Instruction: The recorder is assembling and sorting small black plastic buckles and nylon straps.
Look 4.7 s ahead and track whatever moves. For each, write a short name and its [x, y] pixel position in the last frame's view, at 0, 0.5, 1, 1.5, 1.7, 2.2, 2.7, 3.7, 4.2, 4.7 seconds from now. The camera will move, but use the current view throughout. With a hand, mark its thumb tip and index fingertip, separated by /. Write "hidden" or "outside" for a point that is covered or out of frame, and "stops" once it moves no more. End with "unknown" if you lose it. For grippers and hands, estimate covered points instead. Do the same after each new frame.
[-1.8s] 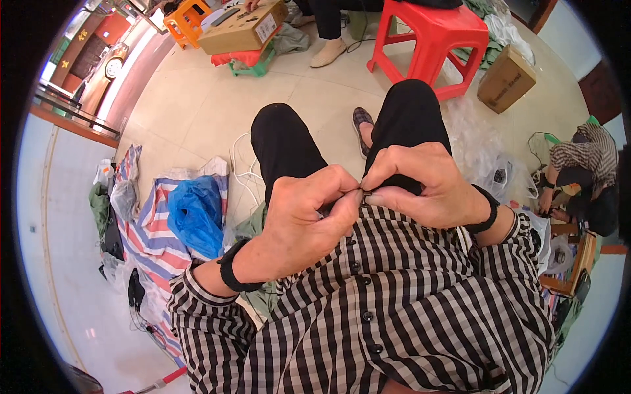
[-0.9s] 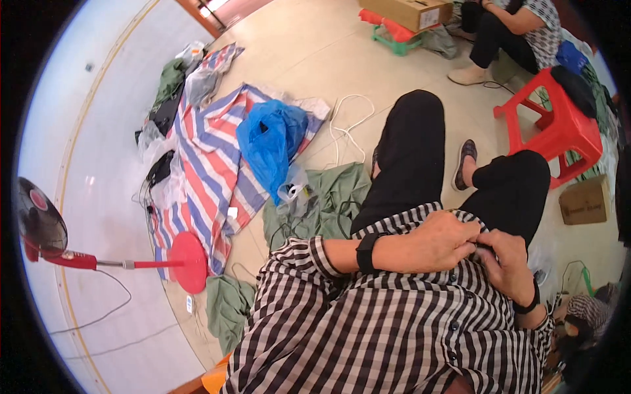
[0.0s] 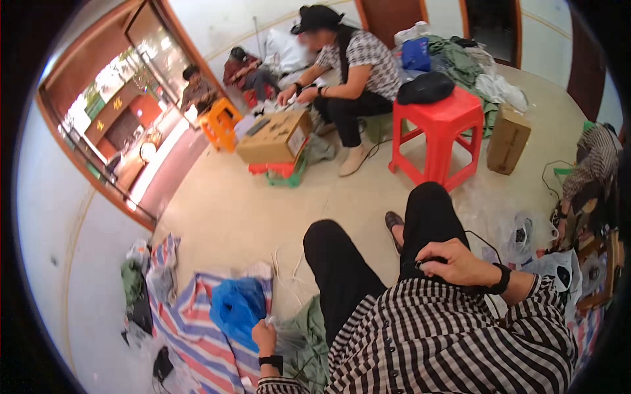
black strap with buckle: [430, 261] [413, 266] hidden hidden hidden hidden hidden hidden hidden hidden
clear plastic bag of small parts: [287, 338] [282, 228] [384, 143] [483, 163] [485, 183] [473, 190] [487, 180] [472, 186] [469, 193] [463, 182]
left hand: [270, 323]/[266, 326] [253, 192]/[250, 197] [363, 87]/[366, 89] [472, 103]/[475, 105] [482, 123]/[483, 124] [483, 139]/[482, 139] [490, 132]/[488, 135] [484, 149]/[484, 150] [472, 154]/[474, 152] [466, 148]/[471, 145]
right hand: [424, 267]/[421, 261] [410, 275]/[408, 271] [399, 267]/[395, 266] [398, 265]/[394, 265] [396, 265]/[392, 264] [399, 265]/[394, 264] [404, 267]/[399, 267] [417, 268]/[413, 270] [417, 265]/[413, 268] [409, 267]/[405, 270]

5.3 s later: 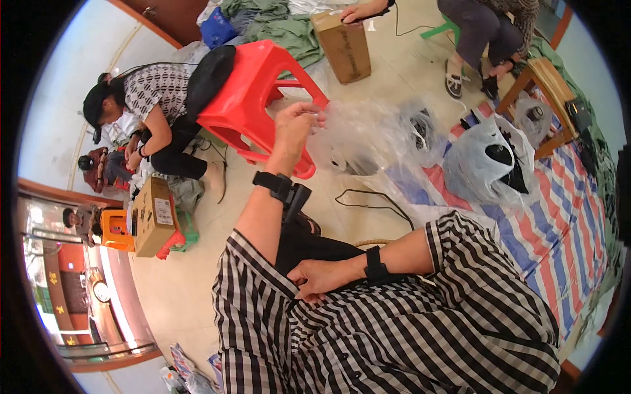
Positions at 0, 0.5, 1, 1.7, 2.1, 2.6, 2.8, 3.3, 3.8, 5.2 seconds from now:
black strap with buckle: hidden hidden [323, 263] [312, 273] [327, 259] [336, 263] stops
clear plastic bag of small parts: [343, 146] [310, 175] [210, 261] [243, 364] [226, 346] [229, 328] stops
left hand: [316, 117]/[320, 110] [279, 127]/[286, 122] [178, 256]/[180, 253] [235, 368]/[234, 365] [209, 349]/[207, 345] [239, 317]/[239, 312] [241, 315]/[241, 310] stops
right hand: [295, 296]/[300, 297] [312, 285]/[311, 285] [320, 263]/[322, 261] [301, 268]/[306, 268] [323, 256]/[323, 255] [332, 261]/[332, 259] stops

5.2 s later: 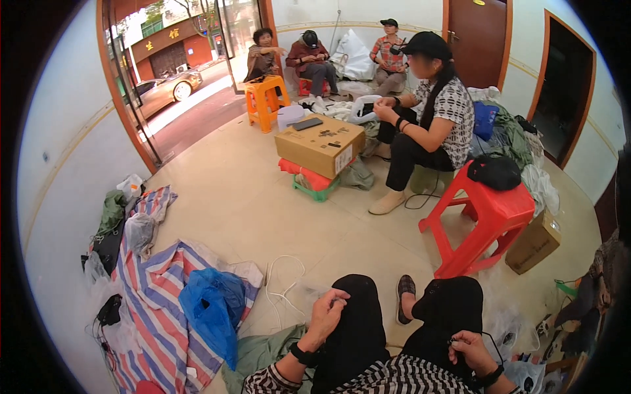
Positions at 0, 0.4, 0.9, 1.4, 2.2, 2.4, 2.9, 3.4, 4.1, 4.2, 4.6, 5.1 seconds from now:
black strap with buckle: [455, 346] [454, 346] [454, 345] [454, 344] [459, 338] [460, 336] [464, 333] [464, 332] [464, 331] [463, 329] [465, 331] [455, 338]
clear plastic bag of small parts: [314, 298] [310, 298] hidden hidden hidden hidden [295, 316] [252, 326] [205, 332] [181, 323] [172, 330] [195, 351]
left hand: [342, 302]/[347, 297] [341, 299]/[346, 297] [336, 294]/[342, 292] [339, 272]/[345, 270] [360, 265]/[363, 261] [357, 272]/[362, 266] [355, 274]/[360, 267] [332, 280]/[336, 275] [167, 283]/[170, 275] [129, 279]/[129, 271] [150, 304]/[150, 302] [193, 326]/[194, 322]
right hand: [454, 344]/[453, 343] [454, 344]/[453, 343] [454, 343]/[453, 343] [454, 343]/[453, 342] [461, 336]/[459, 333] [462, 334]/[460, 332] [464, 330]/[462, 328] [465, 328]/[463, 326] [465, 328]/[463, 326] [464, 326]/[463, 325] [464, 327]/[463, 327] [457, 335]/[455, 335]

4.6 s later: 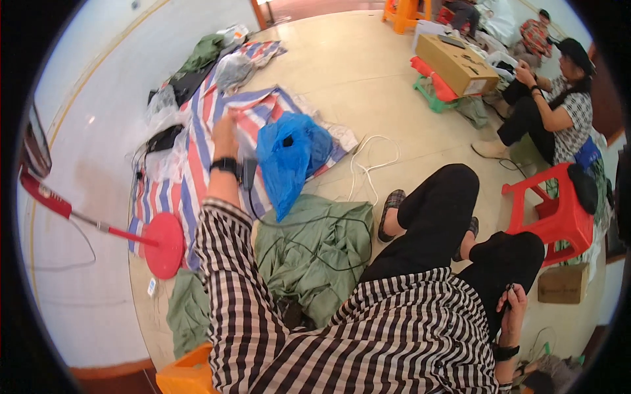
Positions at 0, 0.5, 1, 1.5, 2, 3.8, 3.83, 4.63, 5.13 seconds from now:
black strap with buckle: [509, 292] [502, 291] [526, 289] [528, 284] [526, 283] [538, 302] [538, 302] [541, 269] [538, 275]
clear plastic bag of small parts: [240, 158] [257, 172] [292, 199] [367, 255] stops
left hand: [230, 123]/[231, 122] [259, 166]/[262, 162] [487, 224]/[491, 221] [527, 279]/[524, 281] [526, 267]/[522, 274] [528, 302]/[531, 302] [528, 302]/[531, 302] [534, 270]/[533, 274] [528, 284]/[528, 285]
right hand: [511, 287]/[509, 287] [506, 288]/[503, 288] [531, 284]/[527, 281] [526, 289]/[531, 279] [538, 293]/[528, 282] [540, 308]/[524, 315] [539, 308]/[524, 315] [536, 292]/[537, 284] [539, 284]/[538, 278]

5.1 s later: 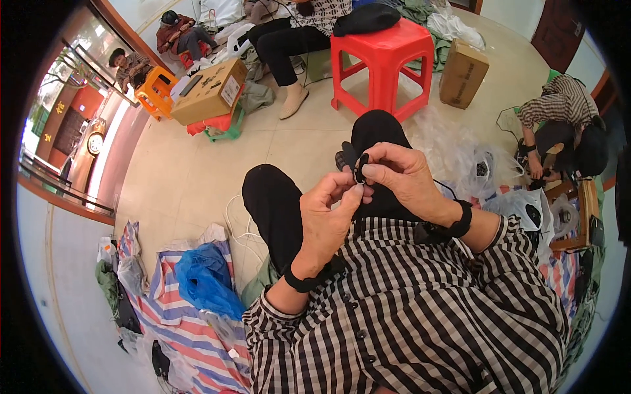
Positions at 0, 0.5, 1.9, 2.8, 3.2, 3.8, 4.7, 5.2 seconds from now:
black strap with buckle: [357, 165] [342, 161] [333, 158] [329, 158] [330, 169] [341, 183] [337, 203] [335, 210]
left hand: [357, 185]/[363, 182] [346, 178]/[345, 169] [333, 167]/[332, 168] [330, 164]/[327, 164] [331, 179]/[328, 176] [339, 194]/[337, 188] [342, 223]/[336, 218] [340, 223]/[335, 221]
right hand: [367, 170]/[361, 167] [363, 174]/[355, 168] [352, 154]/[347, 158] [342, 159]/[342, 168] [343, 161]/[336, 161] [350, 188]/[348, 177] [339, 191]/[336, 196] [338, 196]/[341, 187]

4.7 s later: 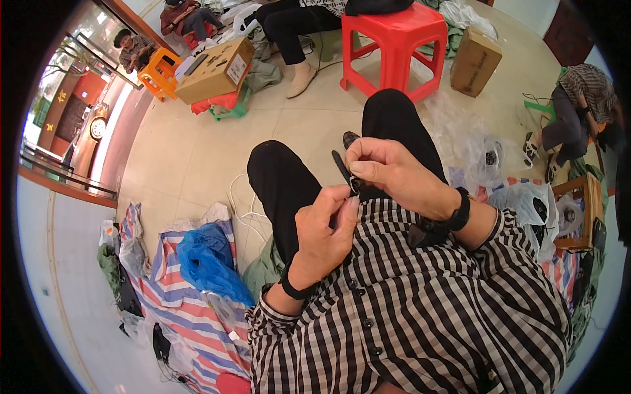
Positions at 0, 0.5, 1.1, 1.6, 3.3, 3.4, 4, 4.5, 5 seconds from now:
black strap with buckle: [351, 181] [349, 188] [340, 181] [348, 173] [292, 50] [293, 48] [297, 52] [291, 37] hidden
left hand: [354, 203]/[349, 197] [352, 202]/[347, 200] [335, 198]/[335, 186] [340, 185]/[348, 185] [263, 119]/[268, 115] [262, 121]/[267, 117] [268, 119]/[274, 116] [276, 114]/[282, 111] [273, 114]/[278, 111]
right hand: [354, 168]/[350, 174] [353, 174]/[357, 164] [354, 149]/[348, 147] [349, 167]/[343, 169] [297, 58]/[296, 57] [297, 56]/[296, 55] [302, 56]/[299, 56] [294, 40]/[293, 43] [323, 102]/[322, 103]

